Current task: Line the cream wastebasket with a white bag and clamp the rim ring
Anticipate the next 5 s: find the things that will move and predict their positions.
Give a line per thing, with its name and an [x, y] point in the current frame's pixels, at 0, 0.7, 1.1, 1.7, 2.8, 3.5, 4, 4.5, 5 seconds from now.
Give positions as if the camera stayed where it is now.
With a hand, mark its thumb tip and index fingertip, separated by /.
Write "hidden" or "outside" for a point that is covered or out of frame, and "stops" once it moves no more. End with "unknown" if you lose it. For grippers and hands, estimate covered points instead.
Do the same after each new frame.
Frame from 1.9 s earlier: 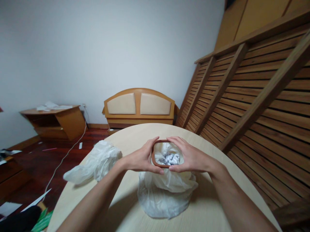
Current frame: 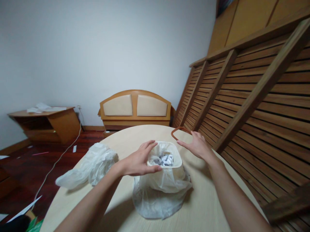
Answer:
brown plastic rim ring: [185, 137] [195, 149] [195, 149] hidden [196, 151] stops
small cream wastebasket: [166, 168] [165, 167] [166, 167] [166, 164] [157, 150] stops
white plastic bag with crumpled paper: [162, 184] [162, 183] [162, 183] [162, 182] [156, 161] [155, 158] [156, 158] [155, 155] [155, 152]
left hand: [161, 170]/[158, 144] [161, 171]/[159, 142] [162, 171]/[159, 143] [164, 167]/[158, 140] [154, 194]/[153, 186] [148, 176]/[152, 178] [140, 168]/[144, 167] [135, 158]/[136, 158] [136, 161]/[138, 153]
right hand: [178, 141]/[190, 131] [188, 150]/[204, 148] [187, 147]/[200, 145] [170, 145]/[168, 142] [171, 149]/[168, 150] [161, 175]/[160, 171] [170, 166]/[168, 167] [172, 160]/[170, 161] [170, 153]/[168, 145]

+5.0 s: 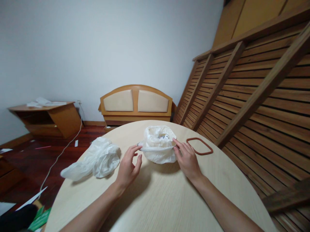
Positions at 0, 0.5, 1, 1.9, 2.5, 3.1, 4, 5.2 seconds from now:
small cream wastebasket: [160, 143] [161, 145] [159, 156] [157, 156] [161, 159] [170, 168] [165, 161] [159, 156]
white plastic bag with crumpled paper: [159, 146] [161, 149] [159, 156] [157, 158] [165, 157] [173, 169] [170, 158] [164, 157]
left hand: [140, 155]/[142, 147] [142, 156]/[143, 144] [146, 164]/[142, 144] [144, 163]/[148, 156] [149, 168]/[155, 163] [155, 185]/[163, 179] [154, 172]/[162, 163] [145, 165]/[145, 148]
right hand: [175, 147]/[172, 139] [177, 150]/[176, 148] [174, 156]/[174, 156] [181, 168]/[180, 169] [196, 143]/[193, 142] [184, 148]/[183, 146] [190, 157]/[189, 154] [181, 155]/[178, 154]

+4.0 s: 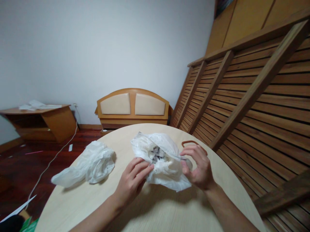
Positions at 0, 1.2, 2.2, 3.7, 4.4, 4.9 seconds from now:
small cream wastebasket: [157, 164] [152, 159] [150, 147] stops
white plastic bag with crumpled paper: [162, 161] [156, 160] [160, 167] [161, 162] stops
left hand: [146, 175]/[154, 166] [138, 168]/[138, 151] [158, 210]/[165, 204] [144, 170]/[147, 172] [144, 169]/[146, 171] [143, 167]/[144, 171]
right hand: [181, 159]/[180, 157] [173, 158]/[170, 157] [173, 157]/[169, 154] [179, 160]/[173, 160] [170, 168]/[165, 168] [167, 173]/[166, 161]

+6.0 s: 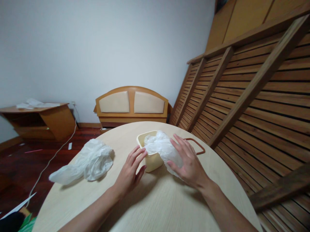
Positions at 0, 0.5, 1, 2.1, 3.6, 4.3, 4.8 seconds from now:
small cream wastebasket: [151, 151] [152, 154] [146, 159] [147, 160] [131, 143] [134, 146] [134, 142]
white plastic bag with crumpled paper: [166, 150] [163, 154] [158, 159] [164, 160] [172, 160] [170, 159] [166, 172]
left hand: [142, 164]/[147, 152] [145, 172]/[151, 164] [145, 173]/[131, 150] [145, 174]/[136, 150] [135, 155]/[112, 139] [136, 150]/[116, 135] [135, 154]/[130, 143]
right hand: [169, 157]/[170, 138] [170, 164]/[162, 159] [169, 166]/[160, 163] [170, 164]/[165, 154] [184, 160]/[182, 161] [174, 165]/[167, 157] [171, 181]/[167, 175]

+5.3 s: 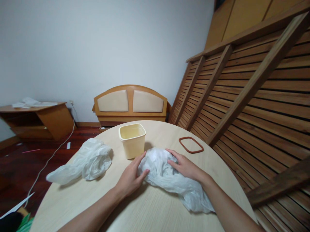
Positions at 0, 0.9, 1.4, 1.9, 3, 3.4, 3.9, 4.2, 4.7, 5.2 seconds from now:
white plastic bag with crumpled paper: [166, 175] [170, 197] [170, 195] [168, 193] [163, 186] [157, 187] [159, 196] [160, 193] [162, 192] [154, 174]
left hand: [147, 169]/[146, 153] [153, 190]/[156, 164] [151, 180]/[153, 175] [148, 170]/[148, 171] [144, 166]/[145, 166] [149, 173]/[148, 160] [152, 206]/[160, 176] [148, 193]/[157, 168] [155, 212]/[160, 177] [138, 187]/[144, 164]
right hand: [168, 160]/[164, 150] [162, 167]/[160, 169] [167, 156]/[166, 153] [166, 161]/[165, 153] [168, 153]/[169, 150] [168, 210]/[160, 158] [168, 200]/[153, 166] [167, 193]/[154, 169] [171, 201]/[154, 162] [180, 171]/[163, 162]

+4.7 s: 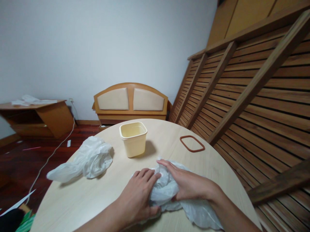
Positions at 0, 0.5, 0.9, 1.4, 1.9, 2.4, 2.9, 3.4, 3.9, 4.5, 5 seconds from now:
white plastic bag with crumpled paper: [164, 191] [155, 173] [152, 172] [151, 175] [145, 175] [144, 177] [141, 178] [134, 180] [130, 180] [129, 185] [134, 185]
left hand: [157, 212]/[162, 176] [139, 186]/[146, 162] [151, 184]/[141, 166] [146, 201]/[145, 159] [144, 182]/[137, 168] [149, 185]/[153, 163] [153, 186]/[154, 169] [156, 184]/[156, 172] [163, 179]/[168, 164] [164, 162]/[156, 169] [156, 142]/[154, 151]
right hand: [174, 201]/[156, 161] [182, 171]/[165, 161] [198, 166]/[186, 158] [170, 193]/[161, 155] [182, 169]/[174, 168] [187, 166]/[180, 167] [174, 188]/[166, 156] [174, 173]/[169, 171] [178, 172]/[170, 170] [179, 163]/[170, 160] [175, 160]/[166, 148]

